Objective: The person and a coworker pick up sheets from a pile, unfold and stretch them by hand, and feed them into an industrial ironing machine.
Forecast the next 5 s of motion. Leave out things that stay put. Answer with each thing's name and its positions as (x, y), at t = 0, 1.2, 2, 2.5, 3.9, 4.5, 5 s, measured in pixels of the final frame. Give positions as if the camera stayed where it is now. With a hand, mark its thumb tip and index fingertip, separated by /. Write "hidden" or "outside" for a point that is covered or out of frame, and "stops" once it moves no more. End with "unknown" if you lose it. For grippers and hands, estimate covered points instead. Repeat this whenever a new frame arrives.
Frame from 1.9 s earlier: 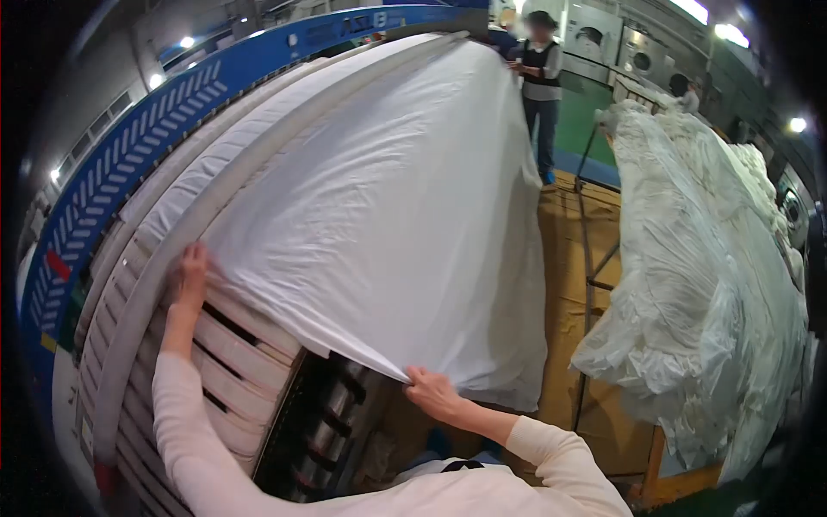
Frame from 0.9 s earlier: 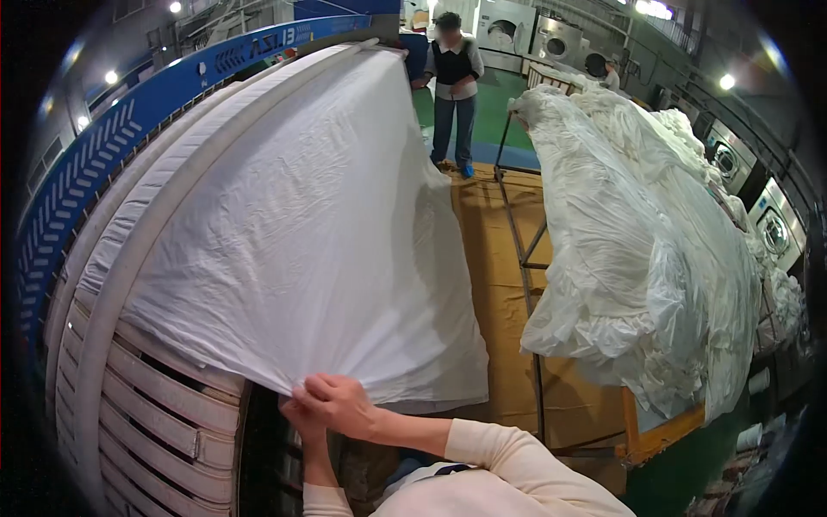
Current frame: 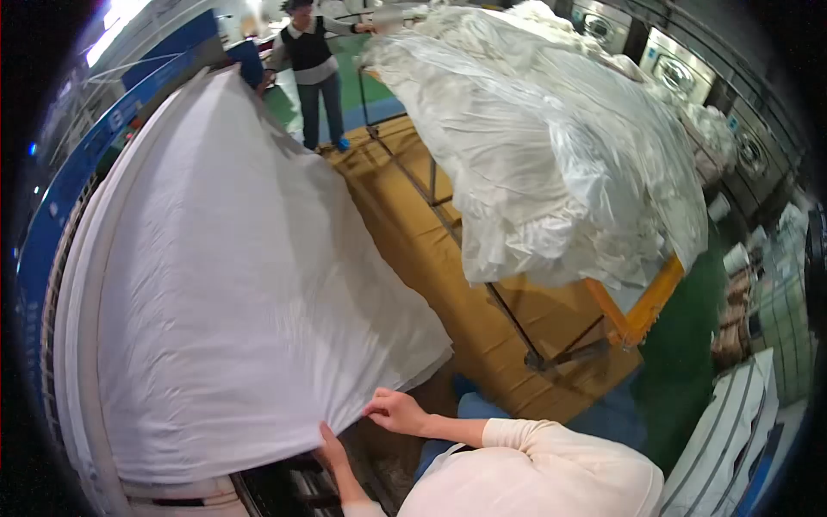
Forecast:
white sheet: (246, 297) (269, 237) (183, 327) (190, 287) stops
white sheet: (562, 142) (501, 110) (298, 214) (388, 193) (381, 256) (449, 262) (393, 250)
left hand: (325, 422)/(318, 423) (302, 426)/(300, 442) (283, 441)/(285, 445) (275, 474)/(269, 479) (426, 389)/(445, 367) (389, 394)/(393, 387) (397, 348)/(401, 356)
right hand: (374, 413)/(369, 410) (494, 146)/(488, 147) (366, 266)/(359, 270) (436, 234)/(428, 236) (426, 385)/(429, 332) (548, 221)/(536, 200) (514, 335)/(527, 308)

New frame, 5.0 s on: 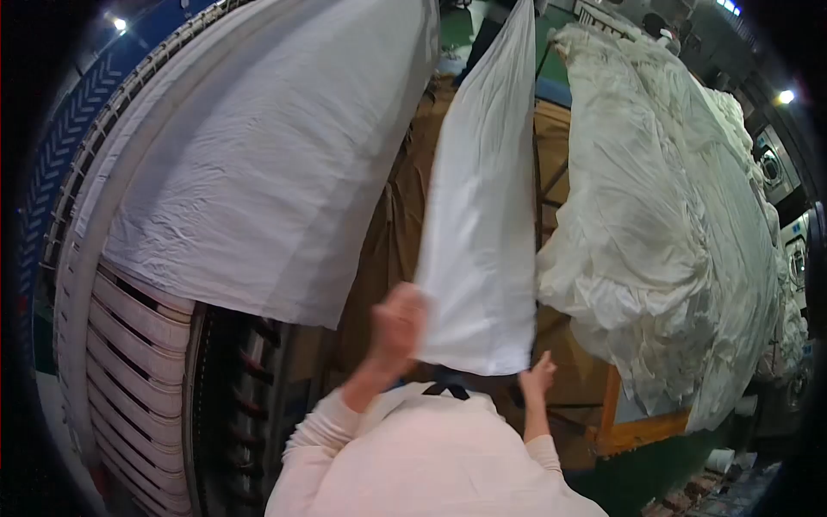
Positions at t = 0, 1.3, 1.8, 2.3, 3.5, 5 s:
white sheet: (481, 213) (487, 174) (497, 169) (507, 160) (506, 140) (281, 156)
left hand: (420, 301)/(417, 311) (455, 299)/(442, 308) (463, 284)/(449, 296) (504, 250)/(509, 258) (532, 233)/(540, 232) (96, 244)/(88, 222)
right hand: (523, 364)/(550, 350) (476, 351)/(483, 348) (475, 338)/(484, 336) (454, 328)/(470, 318) (504, 324)/(511, 325) (305, 349)/(301, 340)

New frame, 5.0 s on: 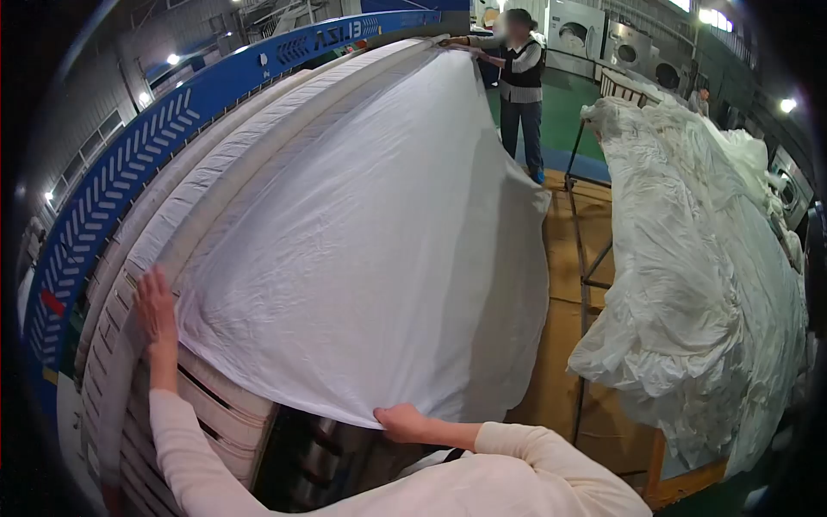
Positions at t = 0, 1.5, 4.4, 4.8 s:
white sheet: (381, 246) (401, 229) (342, 217) (342, 217)
white sheet: hidden hidden (705, 201) (671, 218)
left hand: (165, 287)/(159, 263) (382, 397)/(372, 392) (458, 409)/(454, 426) (475, 394)/(471, 400)
right hand: (387, 426)/(384, 418) (474, 425)/(470, 421) (734, 224)/(738, 222) (644, 219)/(632, 210)

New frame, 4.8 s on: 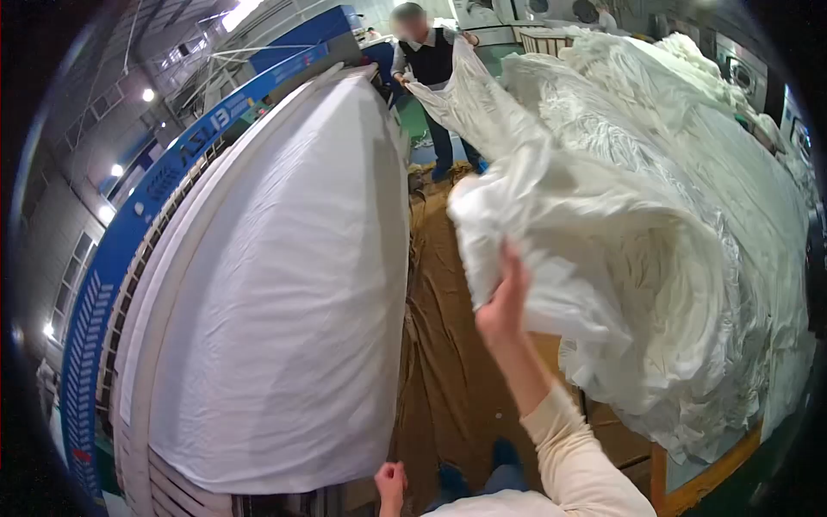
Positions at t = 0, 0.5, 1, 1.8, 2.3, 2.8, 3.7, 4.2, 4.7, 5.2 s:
white sheet: (569, 220) (330, 319) (357, 335) (447, 349) (443, 351) (409, 345) (364, 403) (398, 353) (446, 315) (465, 313)
left hand: (403, 466)/(400, 471) (396, 451)/(338, 404) (373, 399)/(373, 385) (331, 452)/(316, 447) (455, 435)/(456, 411) (417, 446)/(406, 420) (259, 410)/(267, 401) (336, 357)/(333, 360) (426, 403)/(406, 391) (389, 364)/(378, 369)
right hand: (513, 246)/(501, 232) (415, 373)/(396, 344) (383, 377)/(392, 385) (645, 411)/(631, 424) outside/(501, 503) (350, 452)/(380, 431) (423, 464)/(427, 455) (415, 397)/(421, 404) (438, 334)/(442, 338) (448, 293)/(450, 293)

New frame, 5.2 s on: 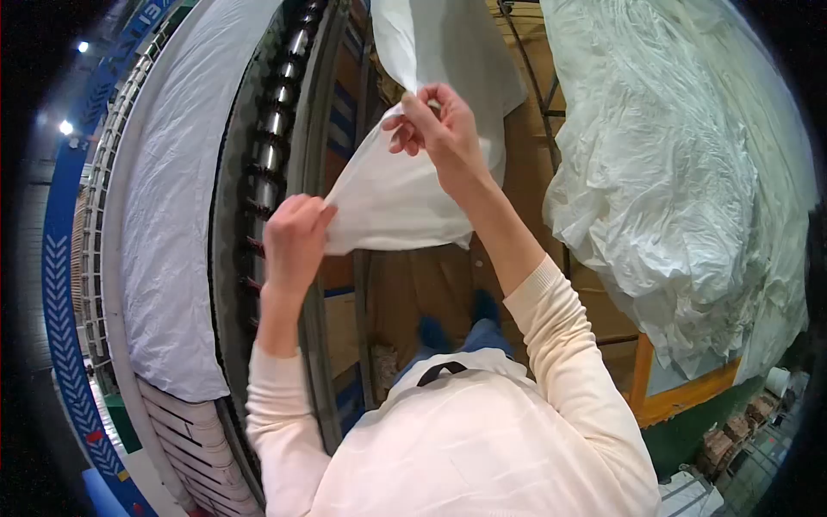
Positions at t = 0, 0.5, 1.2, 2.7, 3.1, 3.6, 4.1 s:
white sheet: (433, 129) (364, 146) (155, 347) (154, 337) (159, 339) (155, 356) (176, 329)
left hand: (332, 207)/(318, 215) (198, 409)/(245, 361) (117, 366)/(123, 358) (138, 408)/(134, 406) (216, 449)/(208, 448) (236, 405)/(231, 403) (240, 399)/(239, 395)
right hand: (407, 101)/(411, 103) (421, 216)/(432, 203) (345, 423)/(328, 426) (258, 411)/(255, 414) (239, 412)/(237, 415) (210, 428)/(206, 435) (224, 435)/(220, 431)

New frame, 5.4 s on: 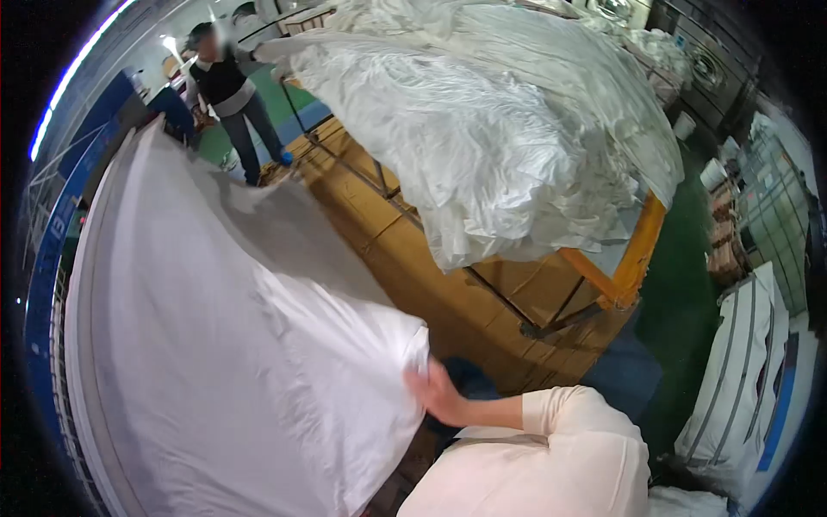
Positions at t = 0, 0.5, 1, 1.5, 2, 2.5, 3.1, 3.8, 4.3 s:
white sheet: (246, 349) (238, 297) (235, 248) (235, 248) (235, 248) (200, 317) (181, 437) (172, 431) (172, 431)
white sheet: (472, 129) (472, 129) (461, 120) (432, 99) (408, 124) (388, 126) (260, 359) (287, 362) (268, 252)

